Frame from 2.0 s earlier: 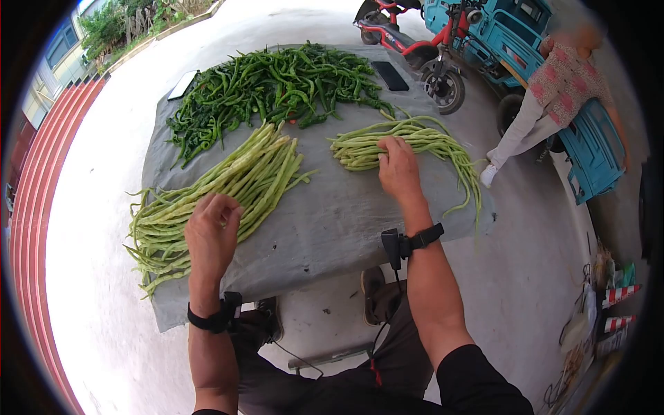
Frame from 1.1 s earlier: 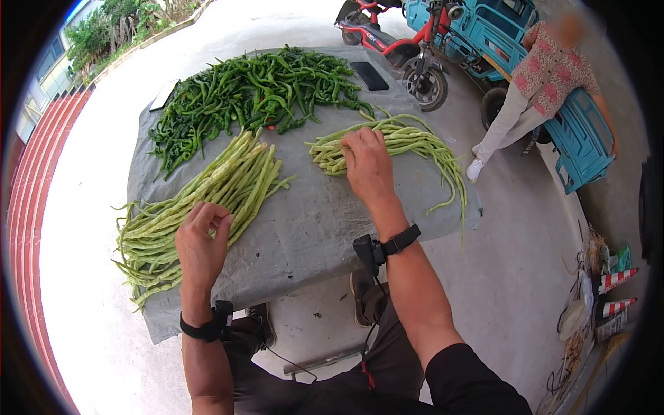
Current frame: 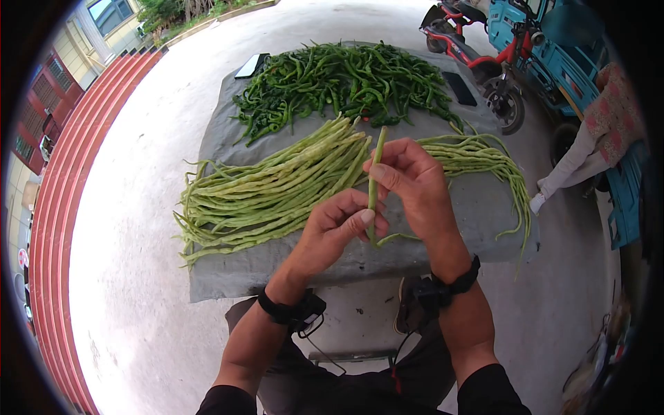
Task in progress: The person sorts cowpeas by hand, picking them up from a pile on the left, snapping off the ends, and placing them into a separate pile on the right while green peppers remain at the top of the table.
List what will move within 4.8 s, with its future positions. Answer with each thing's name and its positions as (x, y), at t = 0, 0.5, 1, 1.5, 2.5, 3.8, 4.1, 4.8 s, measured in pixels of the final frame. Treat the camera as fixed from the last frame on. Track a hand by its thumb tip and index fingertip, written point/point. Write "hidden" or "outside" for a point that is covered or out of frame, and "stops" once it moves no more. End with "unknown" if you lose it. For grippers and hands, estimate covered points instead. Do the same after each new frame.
long green cowpea pod: (372, 213) (367, 203) (389, 199) (380, 185) (293, 211) hidden hidden hidden
left hand: (371, 213)/(381, 208) (365, 206)/(372, 204) (359, 209)/(370, 211) (323, 212)/(325, 209) (214, 233)/(218, 230) (293, 197)/(286, 196) (310, 198)/(305, 196) unknown
right hand: (372, 166)/(377, 157) (369, 180)/(375, 183) (472, 130)/(469, 135) (491, 132)/(485, 135) (351, 158)/(351, 167) (458, 173)/(459, 165) (438, 175)/(435, 163) (432, 156)/(433, 149)

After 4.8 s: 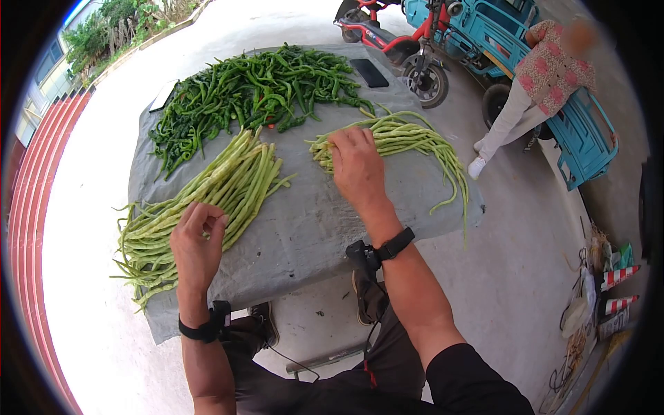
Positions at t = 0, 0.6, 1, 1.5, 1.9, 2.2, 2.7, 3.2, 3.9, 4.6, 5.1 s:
yellowish bumpy cowpea pod: (382, 138) (269, 209) (294, 201) (281, 198) (277, 195) (277, 195) (282, 201) (264, 199) (239, 229) (245, 235) (259, 220)
right hand: (333, 149)/(333, 141) (257, 177)/(256, 164) (311, 127)/(308, 121) (280, 156)/(276, 155) (260, 197)/(262, 190) (256, 201)/(258, 202) (289, 147)/(283, 162) (301, 144)/(298, 147) (279, 183)/(278, 179) (286, 185)/(286, 177) (295, 182)/(296, 172)

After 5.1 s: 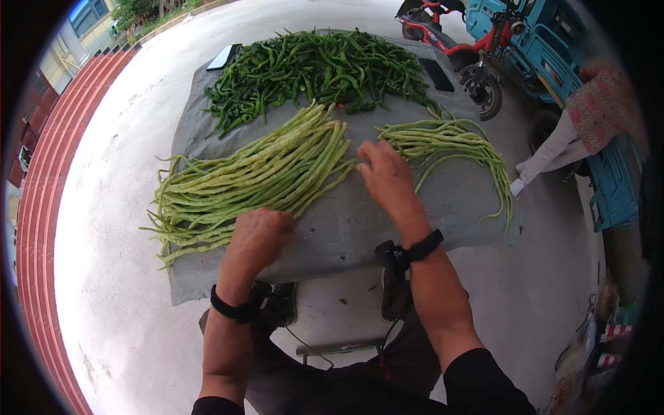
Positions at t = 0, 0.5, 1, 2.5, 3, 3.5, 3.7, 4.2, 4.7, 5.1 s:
slender green cowpea pod: (470, 158) (475, 162) (477, 163) (353, 198) (349, 202) (355, 189) (347, 184) (300, 191) (281, 217) (283, 220)
left hand: (287, 236)/(285, 232) (306, 227)/(301, 221) (322, 222)/(319, 210) (353, 201)/(359, 202) (348, 197)/(355, 207) (338, 195)/(349, 209) (324, 195)/(330, 204) (263, 213)/(257, 209) (238, 230)/(235, 227) (249, 222)/(244, 211)
right hand: (364, 166)/(367, 156) (423, 174)/(427, 170) (420, 183)/(422, 180) (398, 137)/(383, 140) (362, 168)/(358, 170) (415, 129)/(404, 135) (433, 121)/(419, 125) (387, 136)/(380, 141) (334, 168)/(335, 177) (338, 166)/(338, 171)

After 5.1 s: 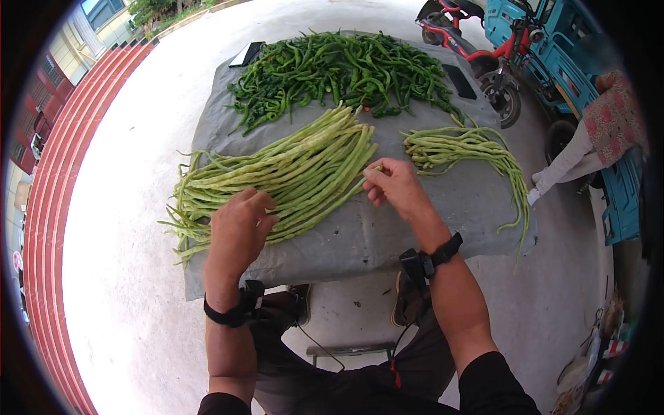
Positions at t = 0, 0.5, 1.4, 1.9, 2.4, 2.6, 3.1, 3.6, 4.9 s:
short pale cowpea piece: hidden hidden (426, 173) (422, 182) (396, 185) (383, 183) (376, 186) (368, 191) (344, 161)
left hand: (274, 221)/(270, 210) (315, 235)/(311, 225) (323, 232)/(319, 223) (327, 228)/(323, 219) (358, 205)/(357, 197) (372, 204)/(374, 198) (369, 204)/(365, 203) (361, 199)/(356, 197) (322, 184)/(321, 181)
right hand: (365, 170)/(364, 175) (369, 168)/(373, 178) (427, 178)/(434, 173) (430, 184)/(430, 175) (398, 174)/(395, 168) (389, 178)/(386, 173) (382, 183)/(380, 176) (377, 196)/(376, 184) (397, 150)/(396, 150)

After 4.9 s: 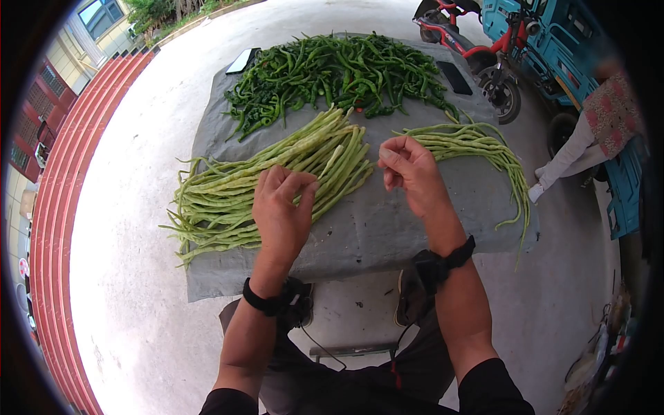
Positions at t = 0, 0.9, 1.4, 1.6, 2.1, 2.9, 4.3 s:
long light green cowpea pod: hidden hidden hidden hidden hidden (459, 155) (337, 183)
left hand: (311, 186)/(309, 183) (322, 197)/(316, 195) (322, 193)/(316, 192) (323, 196)/(316, 194) (323, 194)/(317, 194) (331, 194)/(324, 194) (329, 186)/(328, 173)
right hand: (384, 149)/(383, 150) (459, 134)/(461, 133) (448, 159)/(452, 147) (446, 163)/(450, 141) (437, 167)/(442, 146) (422, 152)/(423, 145) (341, 189)/(343, 177)

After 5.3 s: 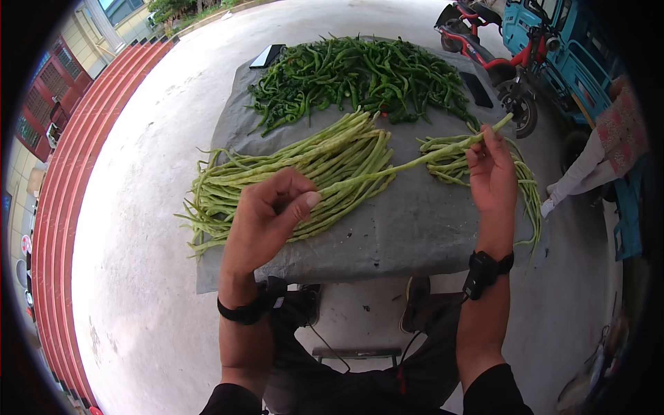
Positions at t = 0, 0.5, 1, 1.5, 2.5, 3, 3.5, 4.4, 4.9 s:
long light green cowpea pod: (379, 174) (310, 200) (319, 215) (324, 216) hidden hidden hidden hidden hidden
long pale-tipped cowpea pod: hidden hidden hidden hidden (492, 183) (505, 156) (347, 194) (373, 179) (415, 168)
left hand: (314, 196)/(310, 199) (240, 221)/(236, 219) (245, 225)/(245, 218) (288, 216)/(285, 213) (331, 215)/(327, 213) (334, 215)/(329, 211) (338, 211)/(336, 202) (334, 192)/(356, 195) (403, 278)/(398, 265)
right hand: (490, 131)/(487, 130) (393, 159)/(390, 163) (382, 163)/(392, 156) (419, 161)/(423, 155) (458, 188)/(464, 179) (519, 145)/(522, 133) (342, 223)/(329, 211) (416, 173)/(419, 164) (401, 121)/(394, 100)

